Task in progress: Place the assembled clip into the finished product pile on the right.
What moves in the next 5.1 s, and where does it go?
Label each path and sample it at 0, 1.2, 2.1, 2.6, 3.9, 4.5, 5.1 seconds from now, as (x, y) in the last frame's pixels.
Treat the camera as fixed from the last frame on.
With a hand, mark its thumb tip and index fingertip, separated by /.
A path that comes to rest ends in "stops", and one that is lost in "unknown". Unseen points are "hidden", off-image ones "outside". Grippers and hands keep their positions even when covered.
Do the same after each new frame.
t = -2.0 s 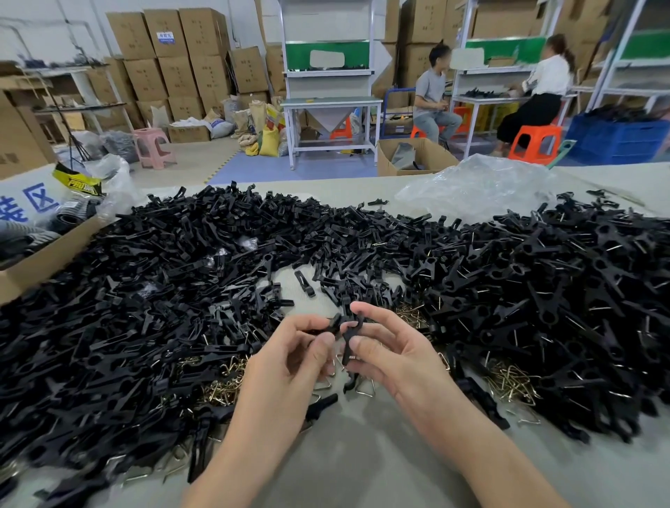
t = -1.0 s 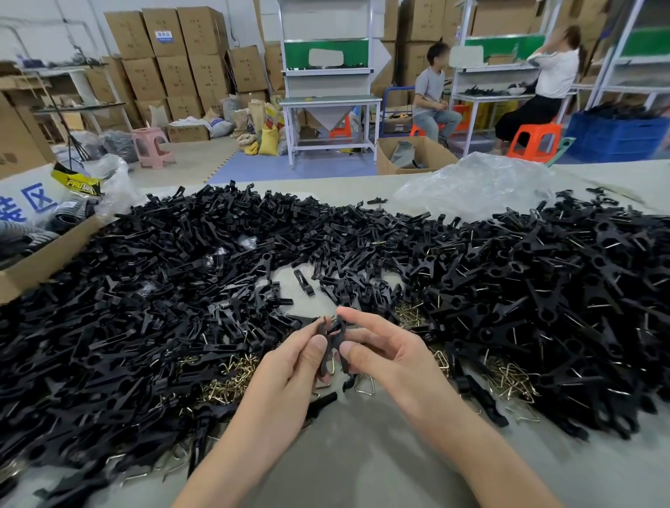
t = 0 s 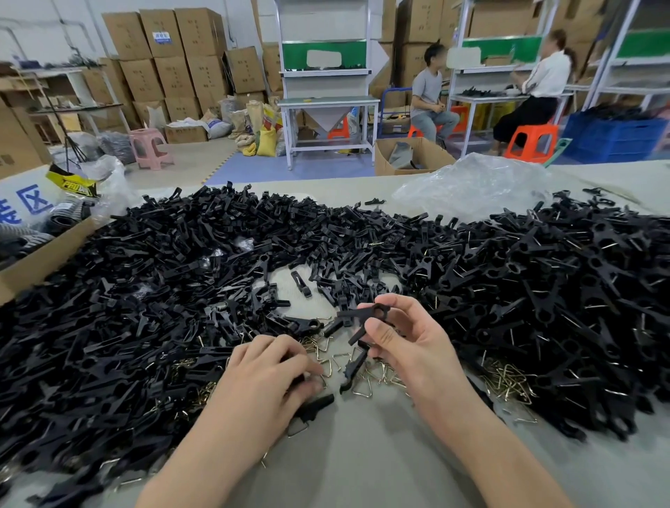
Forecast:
black plastic clip half: (366, 323) (366, 319) (350, 339) (340, 358) (332, 384) (389, 297) hidden
black plastic clip half: (358, 312) (363, 308) (343, 323) (311, 353) (307, 362) (382, 288) hidden
left hand: (320, 390)/(319, 379) (313, 332)/(311, 338) (327, 331)/(337, 349) (344, 332)/(364, 350) (341, 351)/(335, 395) (326, 329)/(354, 338) (311, 358)/(280, 321)
right hand: (368, 325)/(370, 305) (372, 321)/(376, 306) (358, 341)/(357, 319) (342, 360)/(331, 341) (315, 394)/(300, 355) (378, 308)/(375, 289) (338, 367)/(323, 336)

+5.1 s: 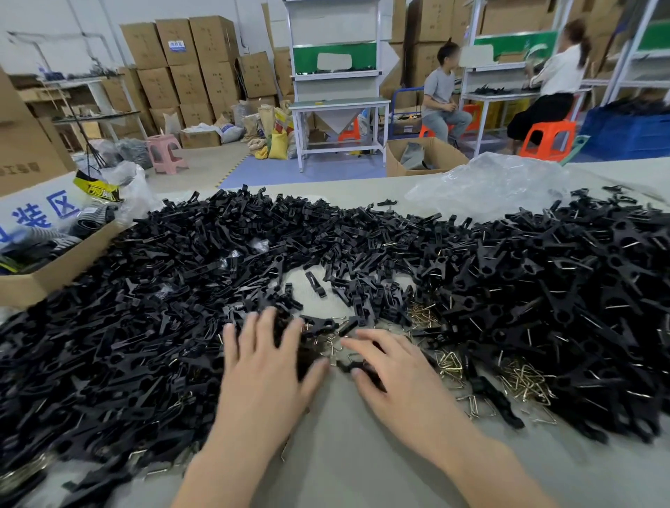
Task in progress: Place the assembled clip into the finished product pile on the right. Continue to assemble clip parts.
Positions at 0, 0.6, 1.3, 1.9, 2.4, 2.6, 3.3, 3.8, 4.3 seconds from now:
black plastic clip half: (363, 370) (363, 367) (378, 336) (364, 341) (372, 336) (375, 335) (366, 333) (360, 345) (360, 346)
black plastic clip half: hidden (272, 322) (280, 312) (314, 329) (309, 328) (310, 329) (334, 330) (334, 337) (348, 340)
left hand: (326, 357)/(295, 320) (272, 343)/(262, 329) (283, 317)/(282, 298) (323, 330)/(333, 326) (319, 327)/(332, 326) (321, 329)/(333, 327) (339, 338)/(347, 323) (330, 344)/(343, 311) (344, 347)/(351, 335)
right hand: (353, 366)/(338, 335) (345, 369)/(341, 331) (386, 317)/(388, 290) (372, 337)/(364, 302) (393, 333)/(356, 307) (375, 338)/(358, 304) (357, 342)/(362, 303) (357, 346)/(348, 314) (356, 354)/(353, 323)

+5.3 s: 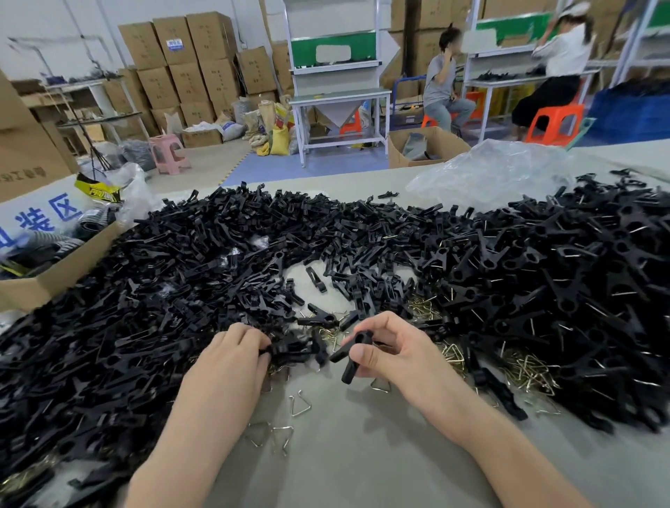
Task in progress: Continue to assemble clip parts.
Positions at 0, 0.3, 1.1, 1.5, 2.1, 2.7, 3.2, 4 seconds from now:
black plastic clip half: (355, 359) (357, 359) (359, 352) (358, 353) (351, 343) (349, 341) (347, 345) (344, 358)
black plastic clip half: (347, 349) (348, 349) (346, 343) (346, 344) (352, 327) (350, 327) (348, 333) (329, 339)
brass wire spring: hidden hidden hidden (297, 326) (326, 328) (324, 330) (326, 328) hidden
left hand: (269, 348)/(269, 340) (297, 355)/(280, 324) (300, 341)/(303, 341) (289, 324)/(292, 338) (319, 328)/(328, 332) (313, 328)/(325, 326) (318, 327)/(323, 332) (347, 346)/(368, 361)
right hand: (346, 345)/(351, 333) (347, 345)/(353, 333) (357, 341)/(357, 327) (356, 341)/(356, 328) (355, 347)/(365, 326) (355, 343)/(355, 319) (346, 361)/(355, 335) (347, 367)/(343, 345)

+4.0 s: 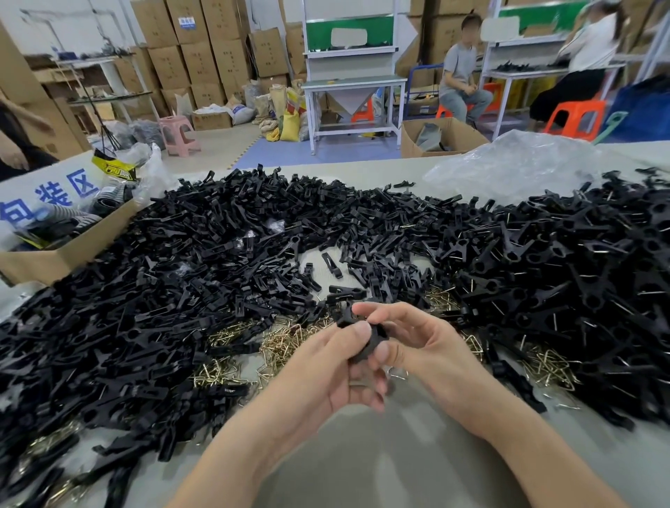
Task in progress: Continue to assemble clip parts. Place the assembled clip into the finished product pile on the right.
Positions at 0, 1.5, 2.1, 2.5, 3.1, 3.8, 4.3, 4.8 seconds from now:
black plastic clip half: (368, 342) (529, 221) hidden hidden hidden hidden hidden hidden
black plastic clip half: (354, 324) (524, 216) hidden hidden hidden hidden hidden hidden
black plastic clip half: hidden hidden hidden hidden hidden (386, 310) (401, 310) (395, 307)
black plastic clip half: hidden hidden hidden (303, 329) (312, 299) (368, 322) (343, 308) (344, 297)
left hand: (373, 331)/(391, 347) (371, 322)/(399, 344) (284, 316)/(263, 298) (317, 332)/(309, 319) (318, 306)/(320, 291) (387, 341)/(387, 299) (358, 315)/(358, 295) (355, 311)/(359, 296)
right hand: (371, 352)/(367, 330) (518, 240)/(492, 228) (385, 315)/(372, 302) (388, 313)/(373, 302) (384, 312)/(370, 303) (390, 307)/(381, 291) (406, 300)/(391, 286) (395, 311)/(393, 271)

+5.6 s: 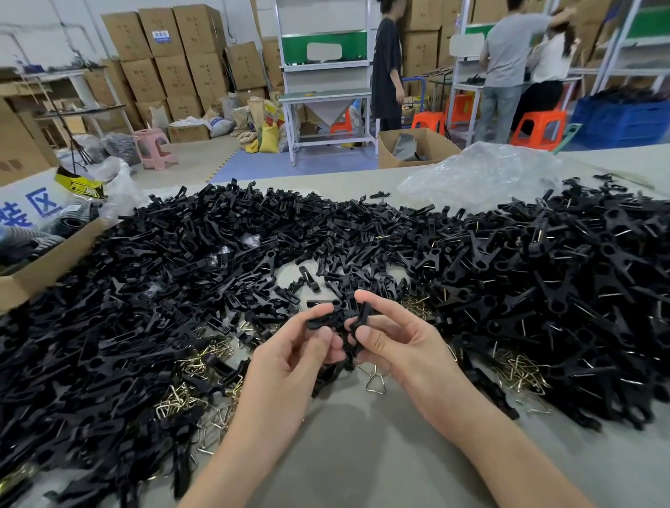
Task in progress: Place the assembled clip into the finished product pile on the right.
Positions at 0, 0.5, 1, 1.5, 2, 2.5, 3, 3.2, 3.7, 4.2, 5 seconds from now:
black plastic clip half: (359, 324) (349, 334) (348, 335) (358, 331) (360, 327) (357, 331) (354, 335) (348, 345) (350, 343) (349, 348) (328, 395)
black plastic clip half: (328, 320) (329, 339) (338, 335) (348, 330) (350, 325) (348, 327) (346, 329) (344, 332) (346, 333) (345, 339) (313, 368)
brass wire spring: hidden hidden hidden hidden hidden (298, 328) (310, 327) (331, 334) (330, 331) (332, 342) hidden
left hand: (328, 334)/(338, 311) (326, 339)/(329, 301) (321, 344)/(329, 311) (301, 380)/(295, 354) (280, 331)/(288, 329) (292, 329)/(300, 328) (299, 330)/(307, 334) (322, 341)/(330, 348) (328, 337)/(329, 348) (340, 348)/(334, 364) (348, 361)/(339, 386)
right hand: (356, 331)/(351, 290) (347, 344)/(341, 305) (339, 349)/(328, 332) (346, 347)/(346, 323) (349, 345)/(348, 316) (347, 349)/(344, 319) (341, 351)/(341, 321) (340, 356)/(337, 326) (343, 351)/(342, 327) (347, 359)/(335, 335) (314, 398)/(314, 319)

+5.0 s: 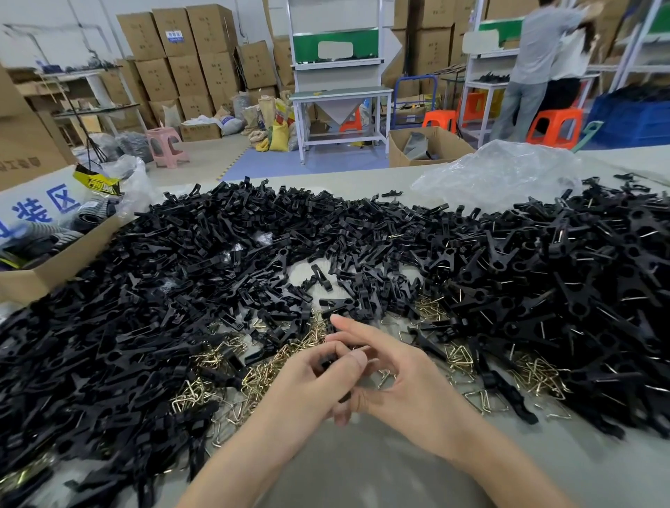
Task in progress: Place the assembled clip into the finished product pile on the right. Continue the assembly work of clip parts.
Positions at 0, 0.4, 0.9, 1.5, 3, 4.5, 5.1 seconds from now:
black plastic clip half: hidden hidden hidden hidden (345, 352) (338, 326) (340, 327)
left hand: (365, 359)/(355, 384) (371, 354)/(377, 370) (298, 326)/(301, 312) (293, 352)/(285, 338) (345, 357)/(365, 328) (340, 335)/(347, 307) (347, 344)/(348, 311)
right hand: (329, 396)/(329, 317) (340, 391)/(328, 355) (410, 300)/(391, 282) (376, 329)/(358, 315) (368, 338)/(359, 320) (356, 343)/(348, 330) (359, 350)/(355, 331)

